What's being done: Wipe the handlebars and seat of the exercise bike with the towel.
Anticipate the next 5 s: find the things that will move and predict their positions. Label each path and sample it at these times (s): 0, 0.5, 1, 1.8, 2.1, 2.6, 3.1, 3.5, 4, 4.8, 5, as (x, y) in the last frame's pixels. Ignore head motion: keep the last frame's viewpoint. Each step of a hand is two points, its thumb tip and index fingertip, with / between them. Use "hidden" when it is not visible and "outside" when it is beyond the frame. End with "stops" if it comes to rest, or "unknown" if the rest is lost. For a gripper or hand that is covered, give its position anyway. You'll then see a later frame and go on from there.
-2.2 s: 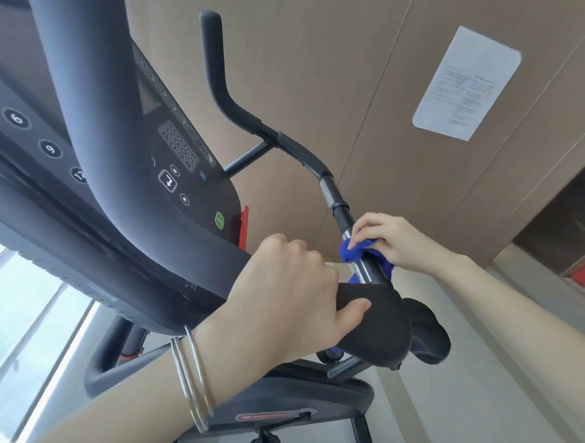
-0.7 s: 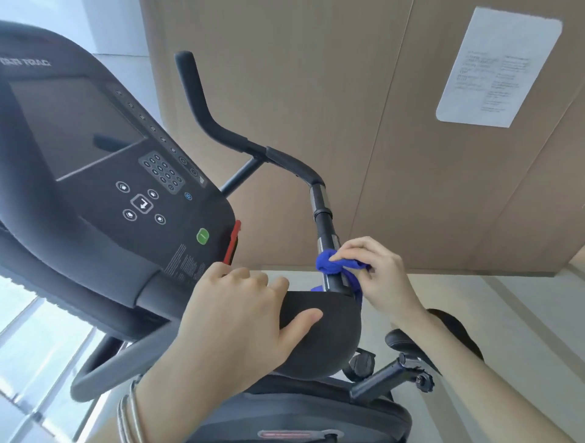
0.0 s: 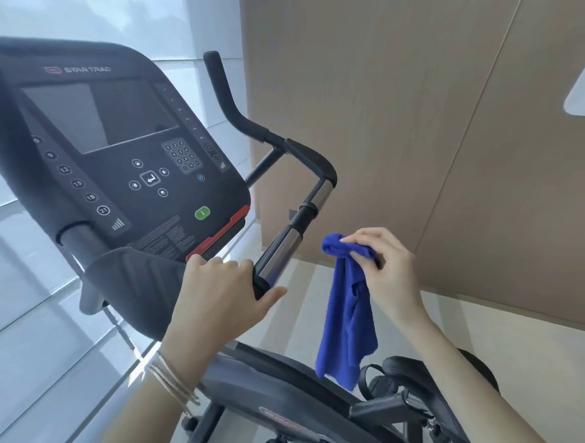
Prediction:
blue towel: (347, 311) (399, 296) outside outside outside outside outside (527, 204) (448, 197) (360, 183) (355, 188)
left hand: (287, 284)/(242, 289) (361, 273)/(348, 249) (541, 309)/(529, 282) outside outside (565, 256)/(567, 215) (554, 233)/(547, 203) (486, 226)/(483, 197) (425, 222)/(421, 194) (372, 201)/(381, 171) (360, 200)/(362, 172)
right hand: (354, 253)/(340, 245) (432, 246)/(420, 234) outside outside outside outside outside (512, 179)/(520, 176) (427, 176)/(433, 172) (342, 165)/(344, 161) (333, 165)/(334, 163)

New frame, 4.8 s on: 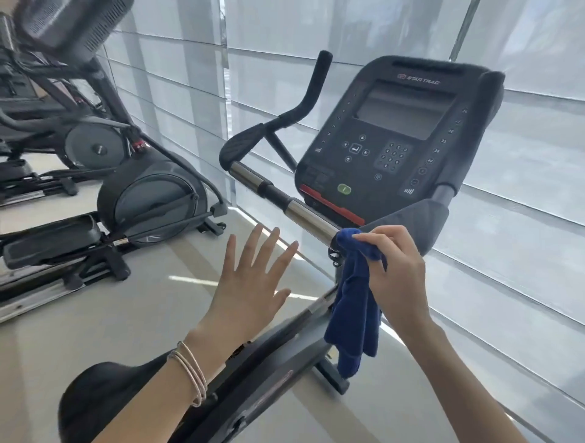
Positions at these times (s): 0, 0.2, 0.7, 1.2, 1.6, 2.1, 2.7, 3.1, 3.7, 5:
blue towel: (354, 301) (343, 292) (308, 268) (276, 246) (274, 243) (270, 237) (293, 251) (264, 234) (280, 253) (329, 245)
left hand: (294, 284)/(292, 239) (299, 265)/(299, 218) (278, 219)/(283, 178) (264, 218)/(277, 190) (269, 215)/(282, 185) (263, 220)/(278, 191) (265, 221)/(276, 193) (269, 221)/(277, 191) (272, 216)/(280, 187) (279, 215)/(279, 185)
right hand: (368, 250)/(359, 237) (362, 234)/(352, 222) (319, 220)/(316, 208) (308, 223)/(313, 218) (297, 213)/(301, 198) (299, 200)/(296, 192) (325, 213)/(318, 202) (279, 211)/(286, 207) (308, 217)/(307, 207) (348, 224)/(323, 209)

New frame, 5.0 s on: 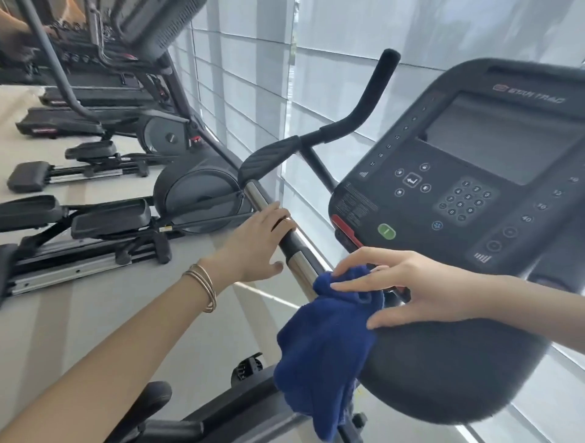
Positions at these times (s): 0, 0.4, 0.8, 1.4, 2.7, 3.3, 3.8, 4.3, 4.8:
blue towel: (325, 347) (297, 329) (314, 334) (310, 297) (95, 434) outside (114, 439) outside (125, 426)
left hand: (286, 260)/(294, 220) (275, 261)/(296, 219) (271, 260)/(295, 220) (269, 252)/(295, 221) (12, 433)/(39, 376) outside/(35, 413) outside/(49, 412) outside/(41, 410) outside/(59, 395)
right hand: (364, 319)/(330, 285) (318, 255)/(295, 246) (361, 309)/(336, 305) (354, 281)/(342, 276) (155, 379)/(128, 378) (86, 430)/(112, 404) (128, 416)/(125, 400) (111, 425)/(108, 414) (133, 421)/(127, 407)

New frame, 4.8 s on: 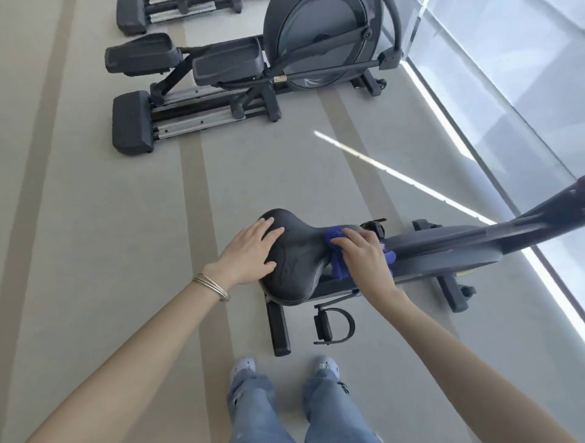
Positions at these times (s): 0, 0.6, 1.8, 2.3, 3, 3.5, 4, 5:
blue towel: (340, 256) (318, 261) (277, 318) (276, 294) (314, 258) (315, 244) (306, 248) (269, 295)
left hand: (275, 258)/(281, 221) (261, 241)/(281, 206) (262, 242)/(283, 212) (261, 240)/(286, 213) (261, 222)/(288, 211) (265, 226)/(293, 214) (303, 216)/(332, 216) (303, 218)/(324, 229)
right hand: (347, 254)/(339, 242) (328, 244)/(317, 233) (308, 277)/(301, 264) (297, 286)/(291, 272) (324, 254)/(327, 245) (312, 260)/(318, 245) (305, 260)/(311, 246) (284, 304)/(291, 289)

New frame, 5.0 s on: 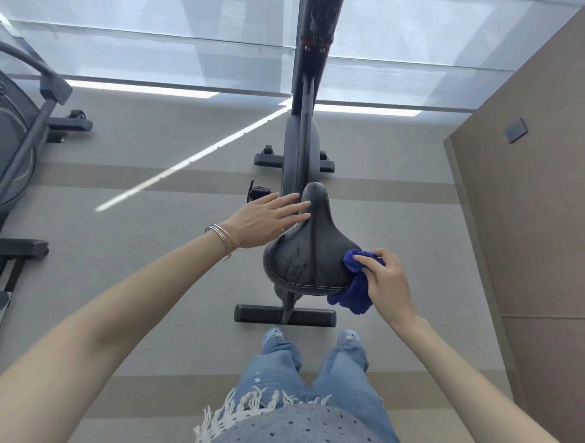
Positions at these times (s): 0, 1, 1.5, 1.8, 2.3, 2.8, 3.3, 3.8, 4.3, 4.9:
blue towel: (356, 283) (312, 285) (297, 287) (284, 296) (320, 292) (359, 283) (345, 274) (333, 274) (330, 245) (324, 248)
left hand: (285, 228)/(308, 211) (292, 221)/(313, 201) (254, 250)/(264, 223) (259, 265)/(267, 235) (271, 269)/(275, 231) (284, 279)/(281, 229) (295, 288)/(288, 226) stops
right hand: (369, 270)/(356, 260) (308, 274)/(293, 258) (281, 244)/(270, 231) (285, 280)/(274, 267) (341, 270)/(328, 265) (375, 259)/(359, 257) (341, 240)/(327, 237) (343, 267)/(327, 258) (321, 196)/(307, 193) (331, 247)/(315, 239)

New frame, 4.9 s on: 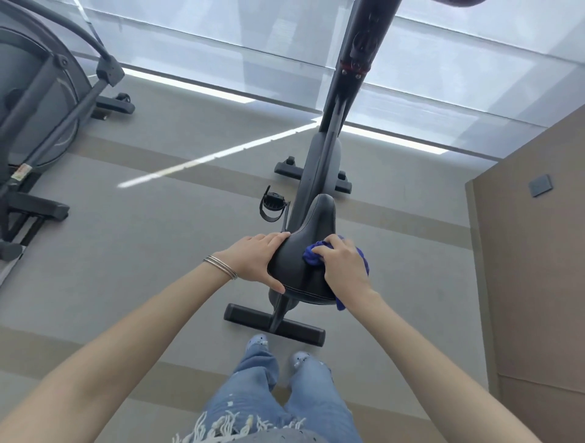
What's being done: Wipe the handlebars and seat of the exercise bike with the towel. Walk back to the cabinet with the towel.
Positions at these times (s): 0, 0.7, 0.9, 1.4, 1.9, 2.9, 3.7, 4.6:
blue towel: (322, 257) (368, 326) (339, 329) (225, 416) outside hidden hidden hidden
left hand: (286, 290)/(290, 232) (288, 299)/(265, 248) (278, 324)/(244, 278) outside/(134, 438) outside unknown
right hand: (329, 257)/(315, 247) (346, 281)/(332, 276) (322, 308)/(306, 302) (210, 399)/(188, 404) outside unknown

